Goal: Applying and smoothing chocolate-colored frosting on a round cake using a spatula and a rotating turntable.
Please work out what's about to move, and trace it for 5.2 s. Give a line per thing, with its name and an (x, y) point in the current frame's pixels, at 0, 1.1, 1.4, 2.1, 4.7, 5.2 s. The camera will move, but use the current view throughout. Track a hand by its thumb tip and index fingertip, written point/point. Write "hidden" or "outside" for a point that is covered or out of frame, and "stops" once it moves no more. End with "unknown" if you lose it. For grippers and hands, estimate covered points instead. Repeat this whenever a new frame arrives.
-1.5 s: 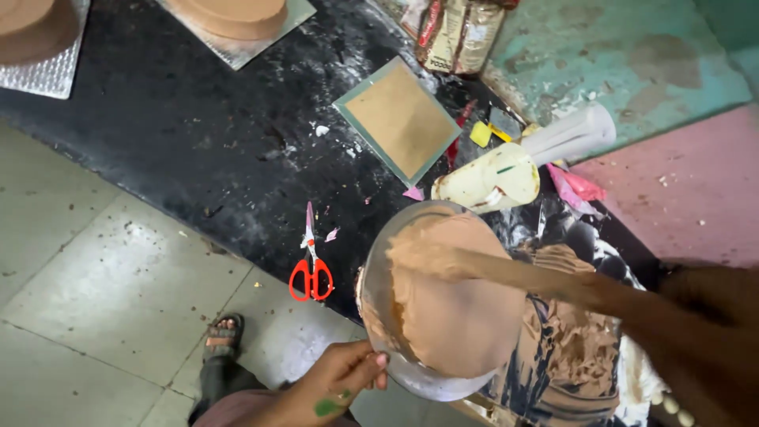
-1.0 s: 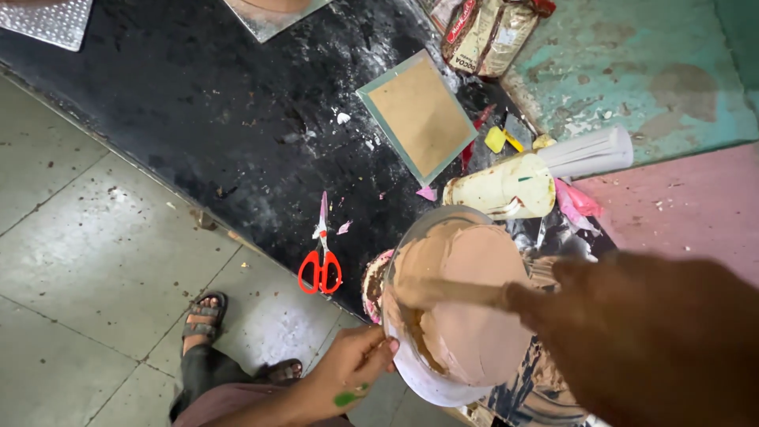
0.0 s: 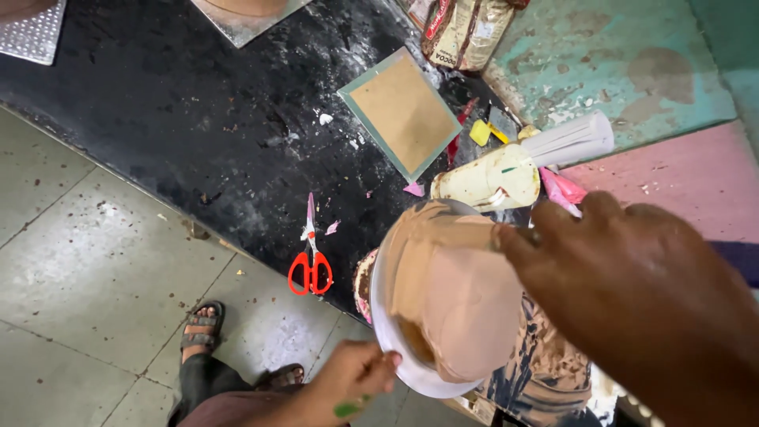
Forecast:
long metal icing spatula with blue handle: (510, 238) (637, 234) (573, 422) (448, 398) (509, 325) (512, 297)
round chocolate-frosted cake: (460, 297) (441, 306) (410, 297) (403, 275) (475, 318) (479, 322)
round metal cake turntable: (444, 300) (424, 310) (396, 302) (390, 284) (458, 319) (463, 323)
left hand: (395, 357)/(388, 378) (344, 318)/(346, 326) (319, 292)/(318, 304) (313, 275)/(318, 288) (395, 352)/(391, 365) (405, 364)/(408, 371)
right hand: (570, 280)/(524, 225) (678, 287)/(682, 253) (569, 402)/(566, 391) (458, 387)/(450, 371) (669, 327)/(629, 284) (560, 294)/(527, 263)

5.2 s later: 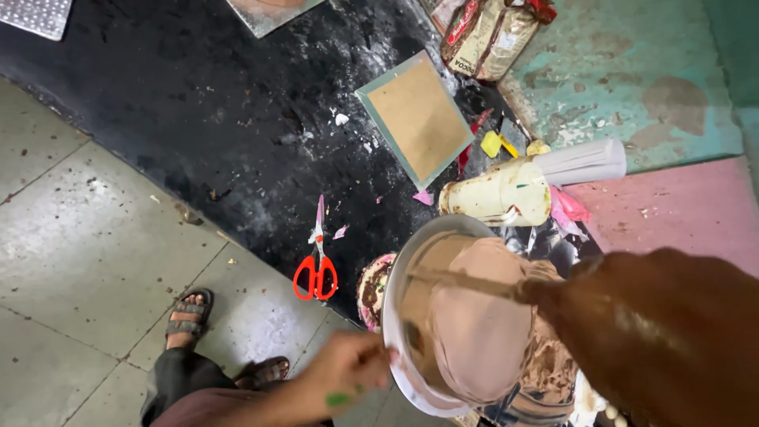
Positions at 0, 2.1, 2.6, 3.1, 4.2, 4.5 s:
long metal icing spatula with blue handle: (516, 293) hidden (603, 379) outside (429, 394) (438, 362)
round chocolate-frosted cake: (472, 317) (461, 288) (431, 282) (387, 282) (385, 252) (391, 267)
round metal cake turntable: (455, 317) (443, 289) (421, 288) (375, 290) (378, 267) (383, 280)
left hand: (394, 355)/(397, 363) (359, 273)/(367, 282) (340, 290)/(340, 320) (304, 239)/(306, 255) (324, 252)/(332, 234) (323, 254)/(337, 243)

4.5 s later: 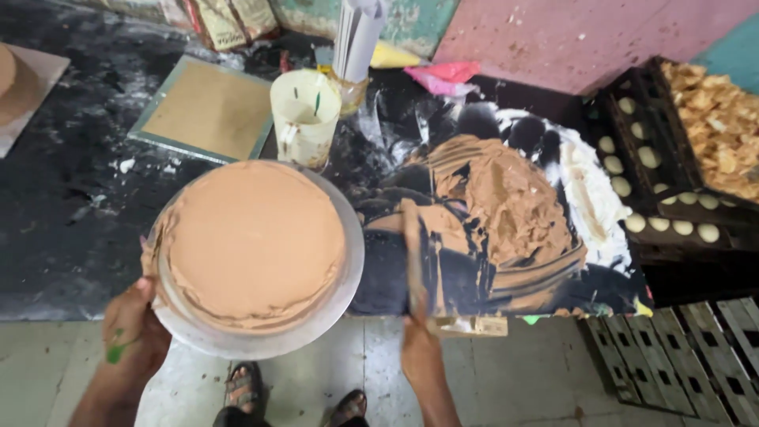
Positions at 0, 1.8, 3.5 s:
long metal icing spatula with blue handle: (416, 291) hidden (429, 343)
round chocolate-frosted cake: (253, 246) (278, 235) (260, 241)
round metal cake turntable: (255, 261) (276, 257) (263, 257)
left hand: (141, 280)/(172, 262) (165, 205)/(199, 216) (147, 315)/(197, 300)

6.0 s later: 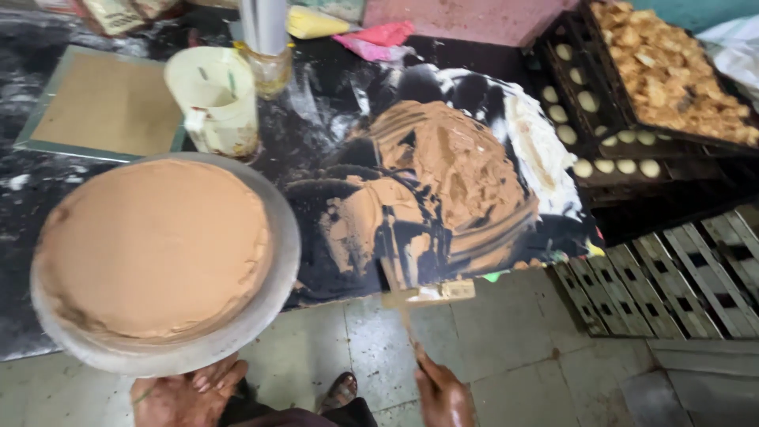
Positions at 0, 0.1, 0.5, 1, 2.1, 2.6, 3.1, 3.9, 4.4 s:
long metal icing spatula with blue handle: (409, 330) (418, 328) (440, 322) (468, 315) (395, 277) (308, 249) (53, 166) (117, 183) (49, 150)
round chocolate-frosted cake: (154, 251) (176, 239) (180, 236) (212, 239) (211, 213) (191, 228) (178, 227) (167, 232) (207, 231)
round metal cake turntable: (165, 266) (184, 255) (186, 253) (212, 255) (208, 233) (184, 249) (174, 244) (163, 248) (202, 247)
left hand: (158, 348)/(195, 334) (169, 343)/(185, 359) (150, 338)/(183, 363) (151, 372)/(189, 362) (149, 327)/(186, 335) (172, 341)/(197, 331) (175, 336)/(190, 349) (139, 313)/(158, 321) (189, 325)/(202, 349)

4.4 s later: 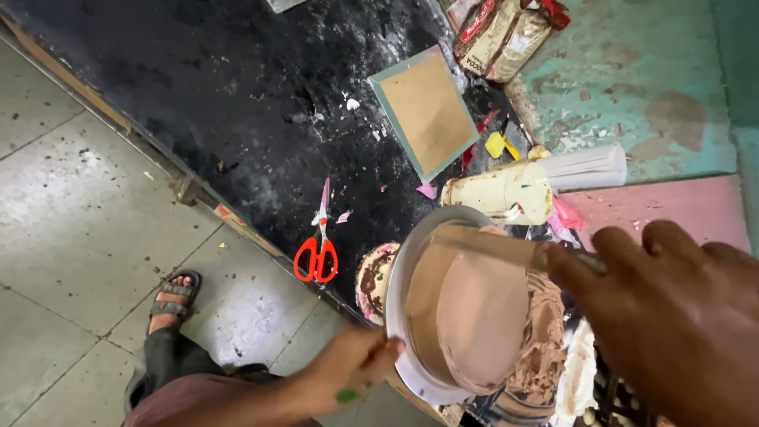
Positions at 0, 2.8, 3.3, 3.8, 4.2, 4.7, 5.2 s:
long metal icing spatula with blue handle: (540, 255) (425, 409) (441, 426) outside (463, 397) (488, 407) (422, 372)
round chocolate-frosted cake: (471, 305) (374, 251) (398, 251) (398, 258) stops
round metal cake turntable: (454, 306) (361, 260) (389, 266) (388, 270) (388, 268) (380, 270) (382, 273)
left hand: (399, 344)/(382, 360) (299, 224)/(297, 225) (339, 251)/(351, 244) (316, 284)/(312, 299) (324, 327)/(323, 342) (303, 297)/(304, 309) (306, 292)/(307, 295)
right hand: (574, 286)/(554, 245) outside/(422, 420) unknown

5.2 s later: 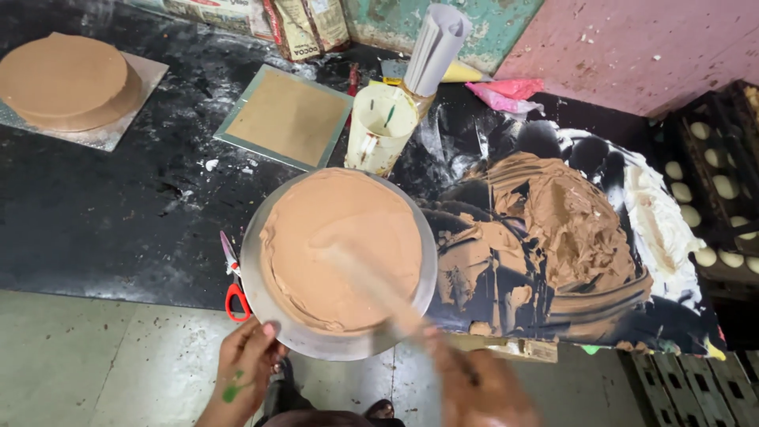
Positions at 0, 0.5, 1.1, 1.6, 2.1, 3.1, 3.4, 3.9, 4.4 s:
long metal icing spatula with blue handle: (415, 324) (406, 313) (401, 330) (422, 292) (454, 238) (432, 331) (439, 323) (442, 326) (435, 328)
round chocolate-frosted cake: (342, 249) (351, 243) (353, 250) (358, 252) (355, 254) (349, 247) (339, 248) (340, 251) (333, 250)
left hand: (271, 325)/(286, 327) (280, 323)/(295, 333) (258, 288)/(271, 302) (264, 283)/(281, 293) (267, 289)/(291, 305) (318, 353)/(329, 368) (261, 326)/(287, 321) (313, 352)/(339, 355) (389, 390)/(398, 415)
right hand: (446, 347)/(449, 333) (438, 347)/(429, 308) (436, 363)/(420, 318) (446, 323)/(437, 289) (469, 277)/(463, 241) (459, 367)/(442, 328) (469, 362)/(449, 318) (473, 364)/(451, 319) (465, 365)/(441, 318)

